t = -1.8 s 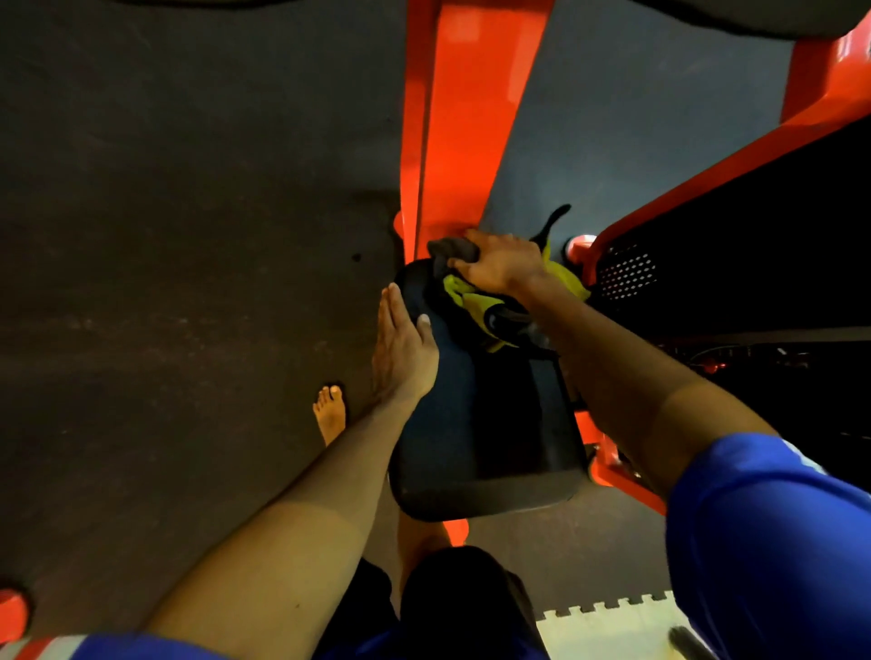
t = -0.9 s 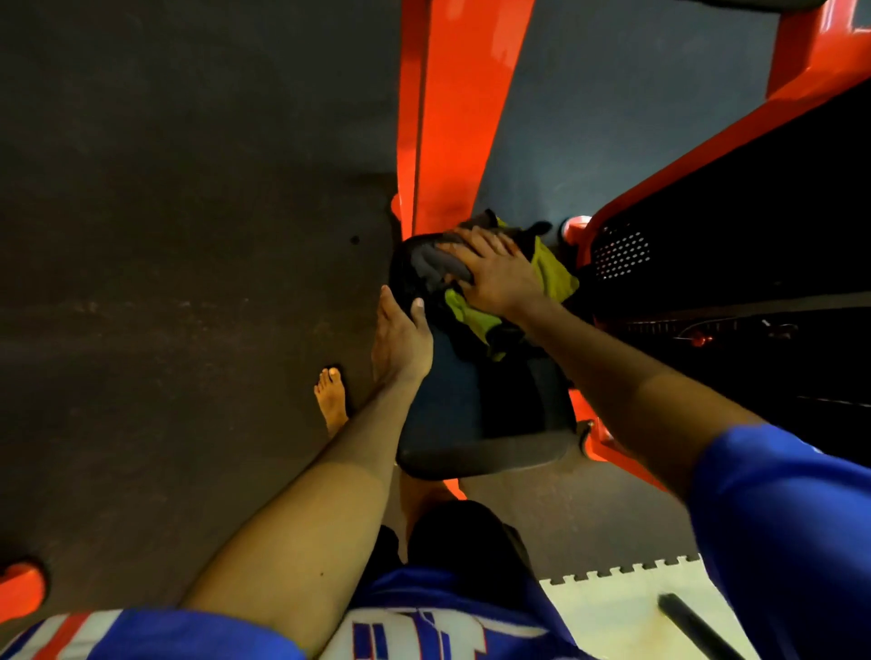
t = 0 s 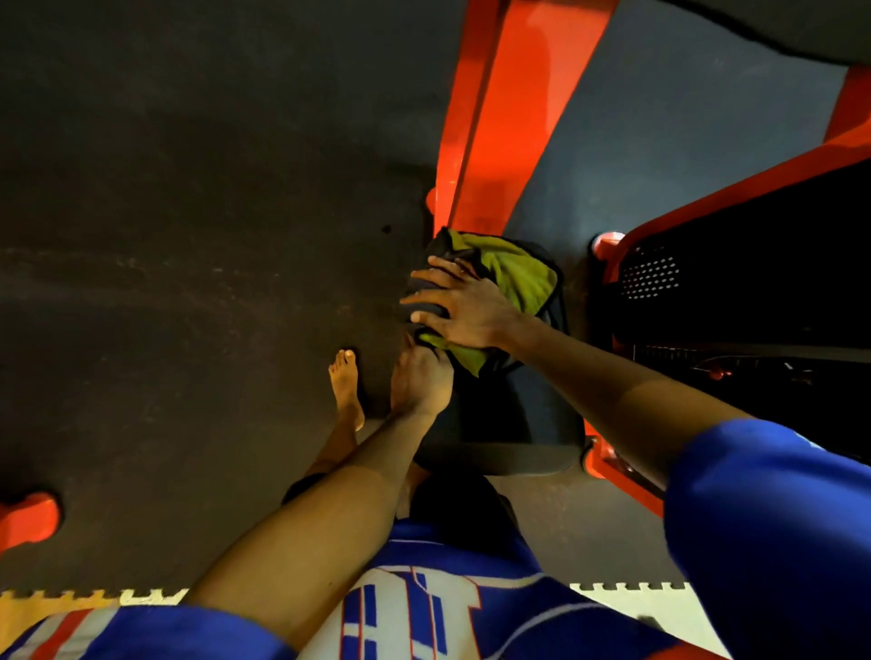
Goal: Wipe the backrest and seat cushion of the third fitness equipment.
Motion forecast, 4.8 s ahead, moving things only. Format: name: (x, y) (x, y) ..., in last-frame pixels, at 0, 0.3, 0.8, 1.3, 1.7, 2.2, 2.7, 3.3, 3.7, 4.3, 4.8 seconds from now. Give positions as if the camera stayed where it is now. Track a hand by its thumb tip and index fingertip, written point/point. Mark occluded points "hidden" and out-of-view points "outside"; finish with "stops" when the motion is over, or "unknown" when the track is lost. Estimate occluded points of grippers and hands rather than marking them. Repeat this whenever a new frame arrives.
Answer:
grey and yellow cleaning cloth: (487, 291) (471, 264) (491, 275) (506, 299) (508, 296) (502, 324) (486, 352) (469, 397) (457, 427) (326, 360) (177, 193)
left hand: (433, 346)/(428, 355) (435, 334)/(418, 329) (435, 342)/(412, 332) (432, 355)/(411, 340) (430, 361)/(404, 342) (419, 390)/(406, 365) (395, 432)/(401, 410) (339, 438)/(357, 420) (299, 434)/(323, 423) (288, 351)/(295, 317) (124, 118)/(109, 80)
right hand: (415, 318)/(409, 300) (404, 282)/(413, 262) (428, 282)/(429, 261) (454, 319)/(442, 286) (456, 302)/(444, 269) (444, 321)/(436, 284) (410, 365)/(408, 328) (383, 402)/(388, 372) (375, 411)/(373, 388) (315, 304)/(378, 276) (209, 254)/(255, 172)

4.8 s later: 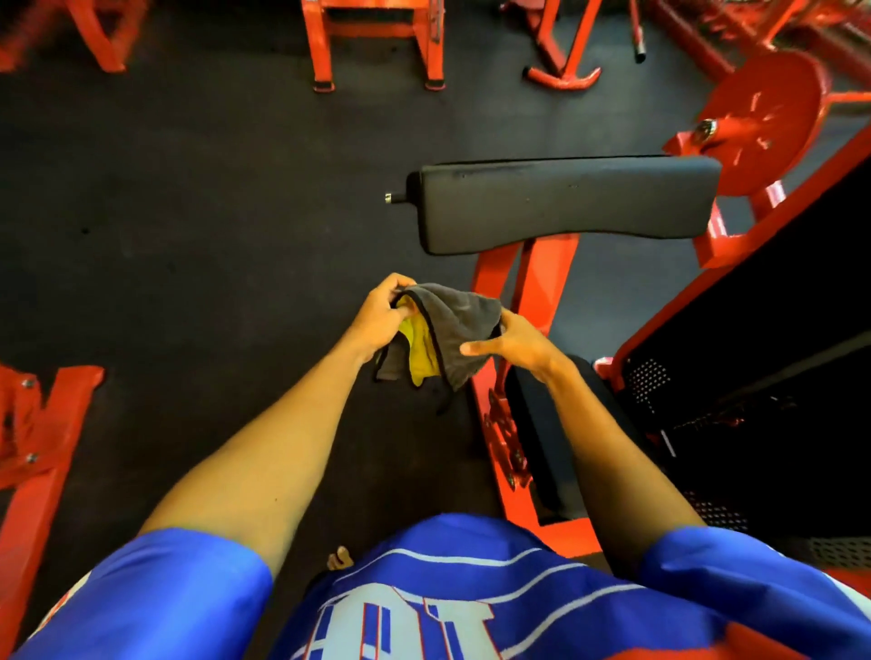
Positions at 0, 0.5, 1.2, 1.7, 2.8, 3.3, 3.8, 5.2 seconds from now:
grey and yellow cleaning cloth: (438, 332) (428, 256) (463, 199) (482, 206) (464, 226) (484, 237) (473, 234) (569, 217)
left hand: (415, 308)/(418, 293) (406, 214)/(411, 204) (471, 151)/(486, 164) (494, 155)/(517, 166) (493, 163)/(521, 158) (496, 165)/(525, 158) (494, 163)/(524, 155) (539, 162)/(569, 156)
right hand: (463, 352)/(468, 318) (465, 249)/(489, 246) (490, 167)/(531, 175) (500, 159)/(546, 174) (489, 190)/(516, 212) (517, 207)/(537, 230) (511, 207)/(528, 225) (592, 189)/(623, 188)

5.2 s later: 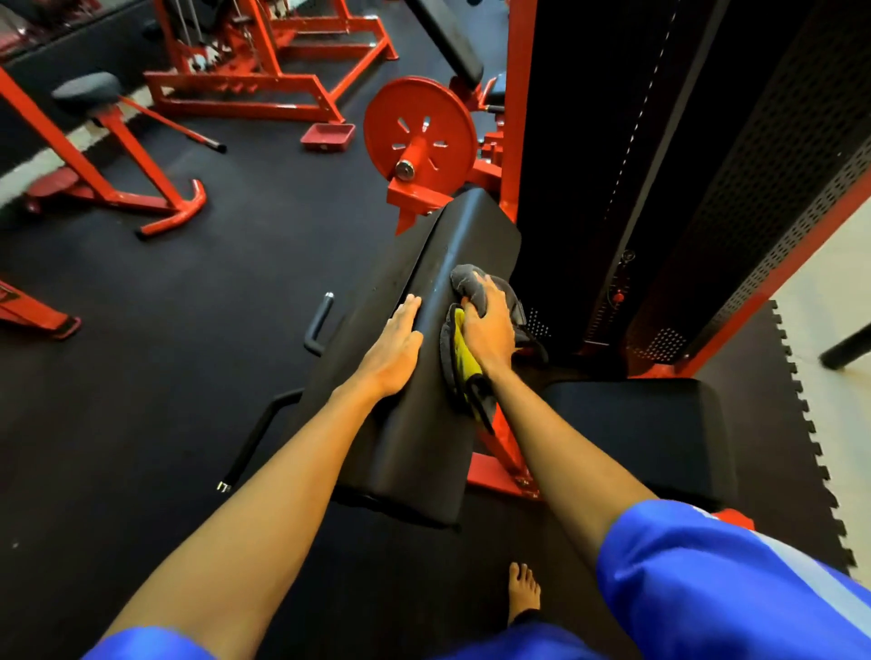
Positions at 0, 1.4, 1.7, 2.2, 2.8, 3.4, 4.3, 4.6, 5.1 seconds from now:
grey and yellow cleaning cloth: (475, 337) (471, 352) (472, 327) (477, 325) (478, 321) (494, 285) (499, 258) (499, 244) (498, 249)
left hand: (414, 336)/(416, 301) (430, 300)/(427, 272) (440, 280)/(439, 251) (443, 274)/(443, 244) (443, 275)/(443, 243) (438, 278)/(440, 247) (459, 240)/(455, 214) (462, 237)/(454, 209) (453, 243)/(452, 213)
right hand: (468, 303)/(478, 276) (449, 318)/(463, 287) (481, 279)/(491, 275) (491, 276)/(508, 290) (495, 271)/(513, 284) (492, 245)/(504, 238) (483, 220)/(488, 206) (461, 200)/(465, 197) (493, 204)/(505, 210)

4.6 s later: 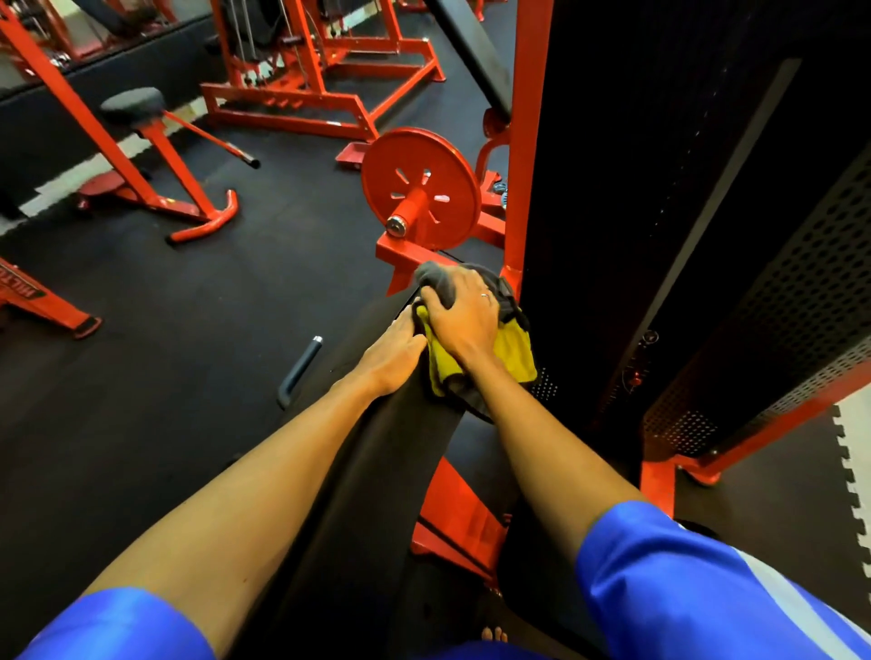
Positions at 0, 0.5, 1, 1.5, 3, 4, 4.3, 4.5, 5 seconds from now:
grey and yellow cleaning cloth: (474, 343) (477, 342) (468, 348) (455, 377) (338, 551) outside outside outside outside
left hand: (421, 340)/(422, 298) (414, 340)/(420, 301) (414, 339)/(421, 300) (416, 341)/(420, 302) (355, 420)/(368, 379) (252, 584)/(295, 510) (224, 622)/(276, 541) (226, 608)/(278, 554) (227, 605)/(282, 562)
right hand: (430, 289)/(439, 282) (473, 293)/(492, 294) (475, 298)/(501, 307) (468, 332)/(498, 336) (292, 504)/(332, 463) outside outside outside outside

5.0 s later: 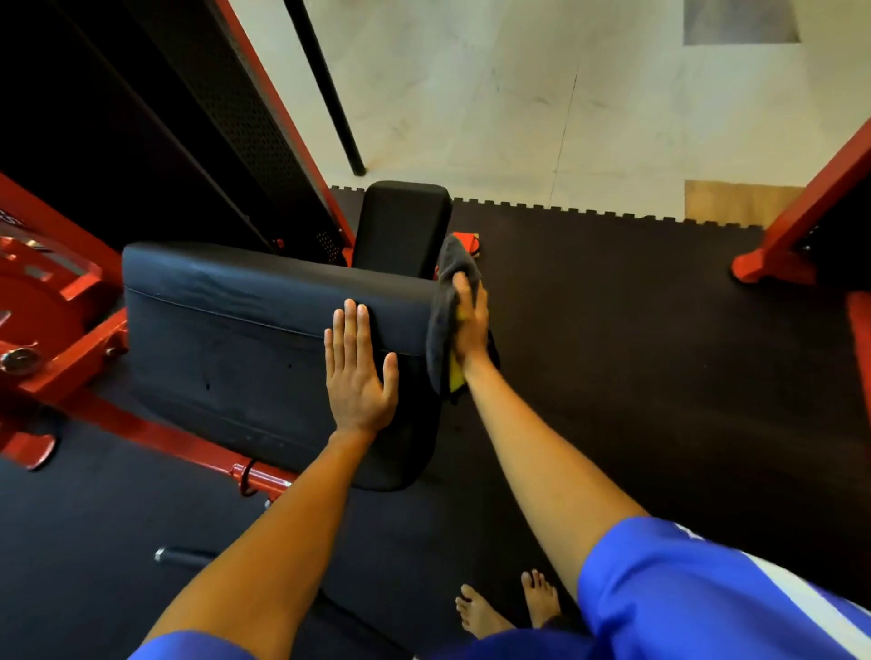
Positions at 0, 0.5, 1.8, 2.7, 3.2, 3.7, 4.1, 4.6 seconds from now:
grey and yellow cleaning cloth: (455, 316) (453, 318) (424, 447) (412, 414) (396, 407) (400, 366) (367, 371) (380, 379)
left hand: (387, 349)/(356, 311) (384, 350)/(357, 311) (364, 379)/(357, 328) (356, 376)/(356, 330) (310, 349)/(319, 311) (291, 339)/(298, 299) stops
right hand: (449, 275)/(454, 271) (457, 278)/(463, 279) (407, 430)/(443, 428) (388, 391)/(421, 362) (370, 361)/(400, 343) (374, 317)/(415, 305) (343, 334)/(374, 298) (351, 345)/(382, 309)

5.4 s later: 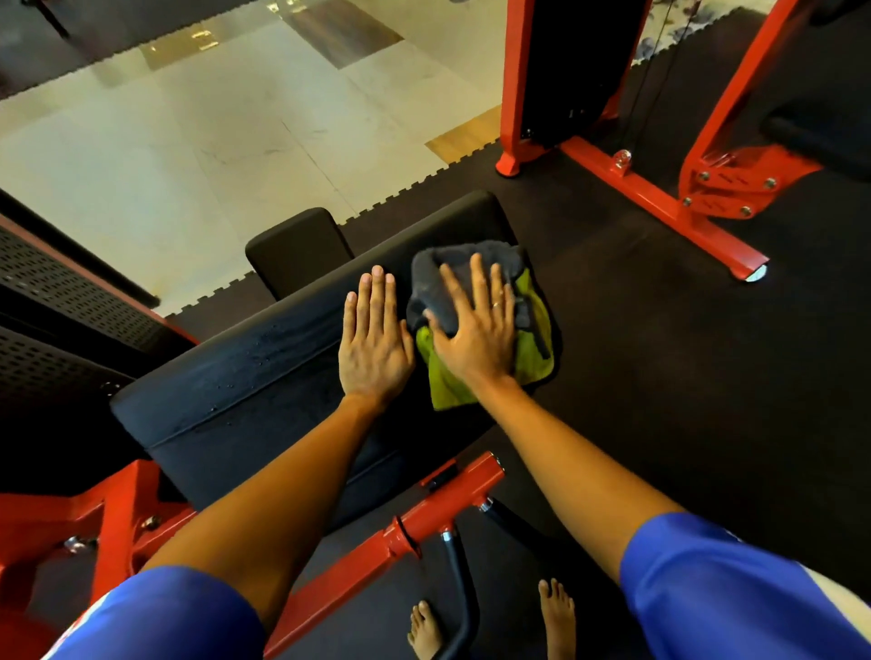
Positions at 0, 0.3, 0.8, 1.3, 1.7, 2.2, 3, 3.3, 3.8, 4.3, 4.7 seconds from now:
grey and yellow cleaning cloth: (479, 321) (514, 313) (505, 347) (501, 372) (475, 406) (486, 396) (474, 409) (447, 413) (438, 415) (412, 389) (407, 348)
left hand: (401, 321)/(379, 278) (400, 321)/(380, 279) (415, 345)/(419, 299) (427, 366)/(433, 319) (427, 367)/(432, 319) (423, 366)/(431, 319) (424, 366)/(432, 319) (415, 369)/(422, 323) (375, 387)/(369, 334) (322, 393)/(305, 338) (317, 393)/(298, 337)
right hand: (437, 311)/(455, 269) (483, 287)/(508, 254) (474, 322)/(495, 284) (488, 341)/(515, 318) (454, 385)/(488, 358) (490, 373)/(532, 371) (507, 388)/(533, 396) (450, 402)/(492, 397) (406, 402)/(427, 363) (387, 380)/(388, 333) (367, 344)/(372, 300)

